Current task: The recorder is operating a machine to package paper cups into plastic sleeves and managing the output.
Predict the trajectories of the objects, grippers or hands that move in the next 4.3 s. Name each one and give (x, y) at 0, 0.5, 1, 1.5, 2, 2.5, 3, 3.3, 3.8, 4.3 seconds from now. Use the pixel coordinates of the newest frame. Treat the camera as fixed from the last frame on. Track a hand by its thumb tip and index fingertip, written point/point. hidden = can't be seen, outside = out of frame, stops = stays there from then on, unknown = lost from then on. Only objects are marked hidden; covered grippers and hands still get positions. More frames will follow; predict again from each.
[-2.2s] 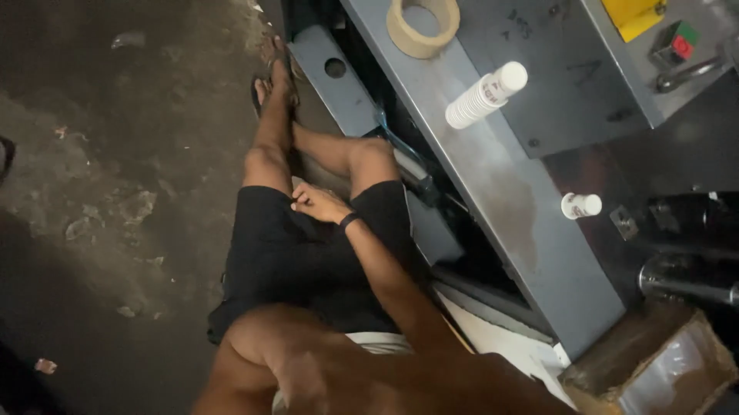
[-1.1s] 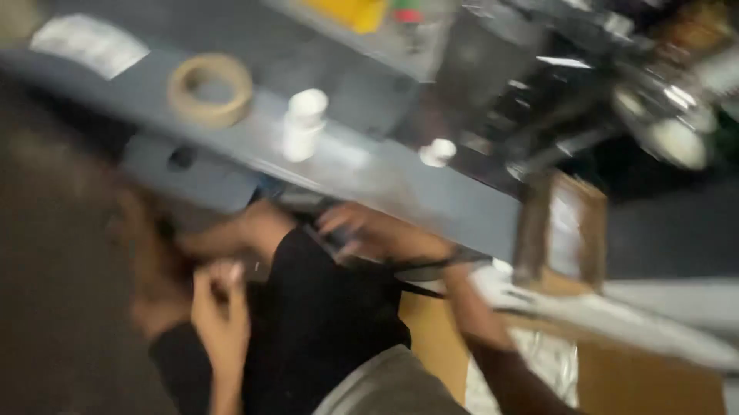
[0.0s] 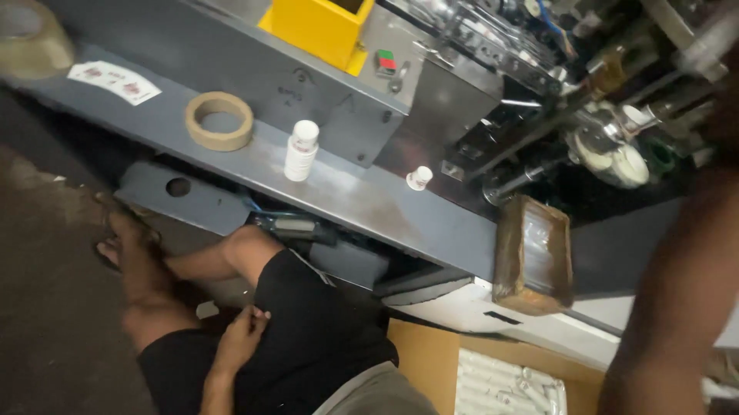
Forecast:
tall stack of white paper cups: hidden (424, 166) (386, 171) (396, 163) (336, 152) (321, 167) (327, 164) stops
short stack of white paper cups: hidden hidden hidden hidden hidden (335, 140) (416, 162) stops
clear plastic sleeve: hidden hidden hidden hidden hidden hidden hidden hidden (529, 253) (359, 281)
left hand: (266, 314)/(258, 317) (264, 317)/(252, 320) (261, 318)/(250, 323) (256, 318)/(245, 319) (251, 320)/(241, 323) (248, 320)/(240, 325) (251, 318)/(243, 322) (266, 316)/(257, 319) (241, 327)/(236, 328) (311, 299)/(296, 278)
right hand: (637, 71)/(719, 5) (435, 174)/(443, 146) (376, 187)/(392, 167) (378, 183)/(403, 157) (307, 187)/(337, 144) (320, 164)/(350, 125) (401, 162)/(434, 144) (444, 194)/(464, 172) (540, 251)/(547, 248) (371, 274)/(378, 249)

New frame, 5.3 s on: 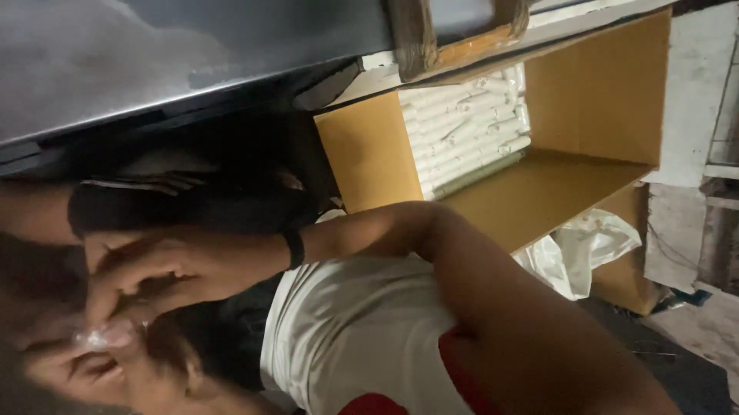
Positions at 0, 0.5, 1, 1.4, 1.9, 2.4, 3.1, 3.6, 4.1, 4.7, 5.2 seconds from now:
tall stack of white paper cups: outside outside outside outside outside (140, 223) (117, 322) (96, 310) (96, 316) (101, 311) (98, 317)
clear plastic sleeve: (104, 337) (131, 319) (109, 314) (144, 316) outside (101, 273) (77, 373) (51, 373) (52, 380) (59, 370) (56, 376)
right hand: (141, 339)/(113, 337) (171, 336)/(132, 295) (170, 306)/(150, 300) (173, 332)/(175, 319) outside (114, 383)/(102, 374) (1, 408)/outside (138, 335)/(68, 299) (131, 345)/(60, 311) (132, 340)/(59, 310) (127, 352)/(56, 318)

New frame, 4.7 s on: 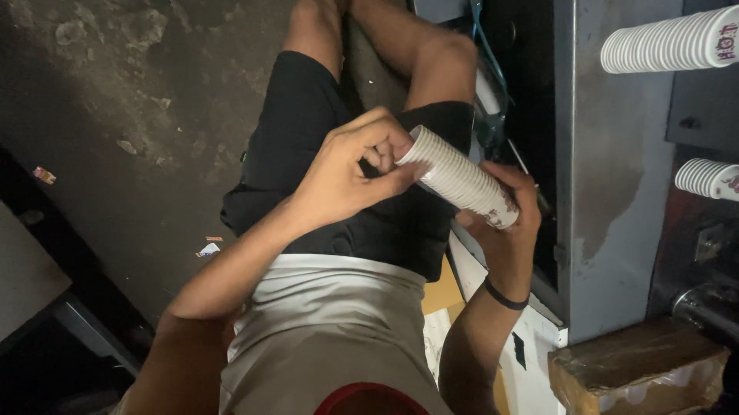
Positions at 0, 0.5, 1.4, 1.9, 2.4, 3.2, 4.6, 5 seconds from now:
tall stack of white paper cups: (458, 178) (453, 175) (439, 172) (435, 173) (430, 168) (427, 163) (441, 192) outside
clear plastic sleeve: (458, 178) (453, 174) (438, 171) (435, 172) (429, 168) (427, 162) (441, 192) outside
left hand: (419, 173)/(406, 159) (420, 177)/(400, 156) (421, 178)/(387, 150) (423, 182)/(390, 143) (419, 178)/(390, 138) (426, 182)/(386, 128) (432, 231)/(414, 153) (447, 263)/(462, 231)
right hand: (449, 212)/(489, 167) (447, 212)/(483, 165) (435, 209)/(466, 163) (431, 210)/(462, 164) (425, 209)/(454, 165) (421, 202)/(452, 160) (436, 222)/(468, 186) (568, 391)/(586, 358)

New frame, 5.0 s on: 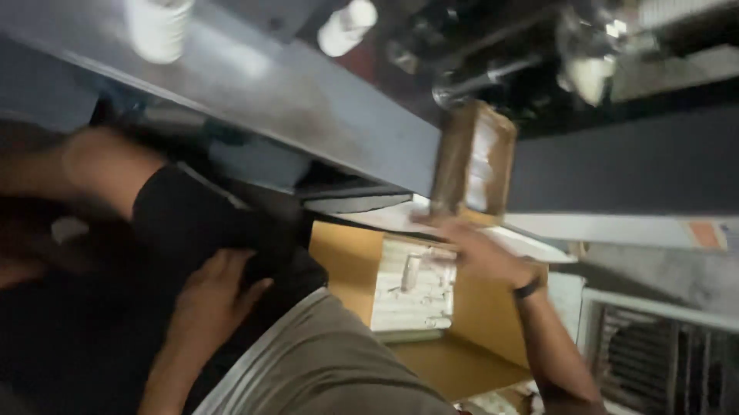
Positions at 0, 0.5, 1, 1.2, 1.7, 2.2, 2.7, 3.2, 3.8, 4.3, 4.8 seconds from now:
tall stack of white paper cups: hidden hidden hidden (425, 58) (378, 32) (301, 51) (245, 55) (239, 48) stops
short stack of white paper cups: hidden hidden hidden hidden hidden hidden hidden (285, 5) (365, 55) stops
clear plastic sleeve: hidden hidden hidden hidden hidden hidden hidden hidden hidden (512, 158) (387, 199)
left hand: (278, 292)/(264, 256) (236, 263)/(224, 258) (217, 267)/(205, 275) (212, 279)/(199, 286) (205, 284)/(191, 291) (199, 283)/(182, 290) (202, 286)/(189, 292) (198, 286)/(187, 292) (200, 285)/(190, 292) (198, 273)/(186, 283) (252, 275)/(220, 258)
right hand: (440, 249)/(429, 213) (696, 31)/outside unknown

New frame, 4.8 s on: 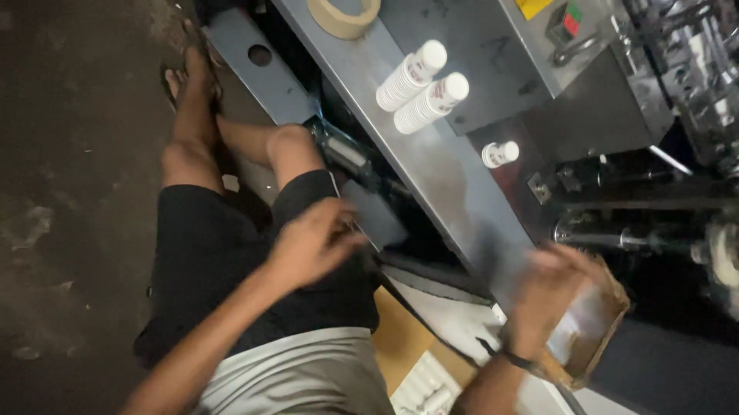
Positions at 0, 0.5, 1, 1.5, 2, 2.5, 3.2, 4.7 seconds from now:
tall stack of white paper cups: (432, 104) (432, 104) (432, 104) (432, 104) (436, 160) (361, 210) (308, 221) (332, 217)
clear plastic sleeve: (470, 256) (299, 186) (338, 198) (411, 170) (443, 156) (356, 211) (298, 219) (322, 215)
left hand: (352, 237)/(343, 213) (228, 200)/(231, 210) (317, 212)/(313, 205) (397, 194)/(401, 182) (398, 193)/(414, 176) (323, 223)/(315, 219) (306, 248)/(295, 205) (270, 234)/(270, 223)
right hand: (544, 261)/(558, 256) (400, 212)/(412, 186) (353, 234)/(352, 236) (414, 192)/(424, 187) (440, 185)/(444, 177) (284, 284)/(291, 270) (302, 222)/(300, 193) (332, 237)/(352, 198)

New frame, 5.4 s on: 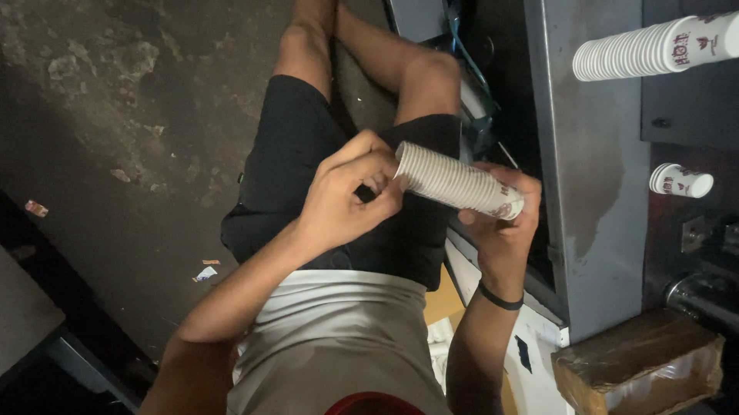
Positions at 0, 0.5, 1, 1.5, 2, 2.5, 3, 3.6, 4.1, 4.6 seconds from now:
tall stack of white paper cups: (458, 182) (454, 182) (447, 180) (440, 180) (436, 179) (429, 177) (428, 176) (426, 174) (426, 169) (554, 355)
clear plastic sleeve: (458, 182) (454, 182) (447, 180) (440, 180) (436, 179) (429, 177) (428, 176) (426, 174) (426, 169) (552, 354)
left hand: (405, 186)/(398, 174) (410, 189)/(395, 178) (415, 188)/(389, 177) (416, 191)/(377, 177) (413, 188)/(377, 173) (417, 191)/(388, 162) (427, 194)/(384, 154) (426, 196)/(383, 148) (435, 205)/(384, 139) (450, 251)/(453, 231)
right hand: (457, 211)/(498, 174) (455, 211)/(495, 174) (444, 213)/(484, 176) (441, 216)/(476, 175) (436, 215)/(472, 174) (429, 216)/(466, 180) (427, 215)/(464, 178) (425, 213)/(460, 178) (424, 207)/(455, 174) (529, 355)/(546, 309)

